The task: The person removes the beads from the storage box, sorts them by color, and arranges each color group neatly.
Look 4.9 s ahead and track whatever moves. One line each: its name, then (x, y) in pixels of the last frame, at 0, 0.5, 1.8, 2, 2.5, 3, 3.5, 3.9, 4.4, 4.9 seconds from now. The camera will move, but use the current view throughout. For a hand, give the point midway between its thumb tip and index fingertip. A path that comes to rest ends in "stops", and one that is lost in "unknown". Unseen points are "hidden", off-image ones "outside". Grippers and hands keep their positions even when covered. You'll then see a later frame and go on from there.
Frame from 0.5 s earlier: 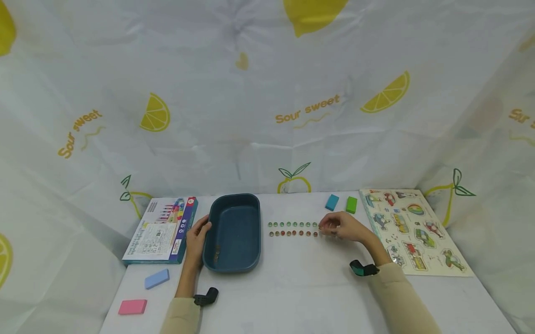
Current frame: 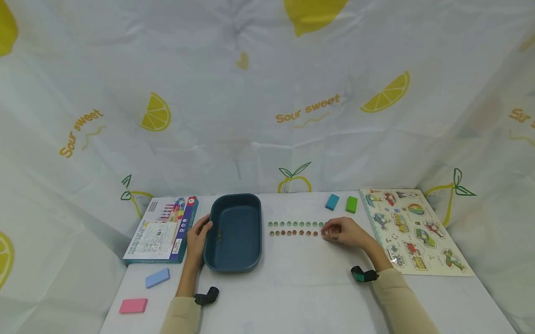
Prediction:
red glass bead: hidden hidden hidden (221, 232) (236, 208) (308, 214) (329, 233) stops
right hand: (331, 237) (323, 226) (226, 232) (225, 233) (242, 208) (313, 214) (336, 236) (337, 236) (302, 211) (231, 217)

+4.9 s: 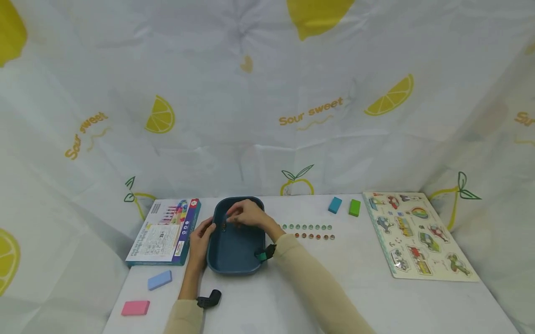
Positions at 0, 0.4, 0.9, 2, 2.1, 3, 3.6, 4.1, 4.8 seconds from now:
red glass bead: (224, 225) (226, 225) (235, 209) (338, 236) stops
red glass bead: hidden hidden hidden (221, 264) (221, 264) (221, 264) (222, 261) (229, 240) (343, 232)
right hand: (233, 219) (231, 226) (241, 212) (344, 234) (339, 226) (228, 254) (226, 261) (236, 241) (348, 231)

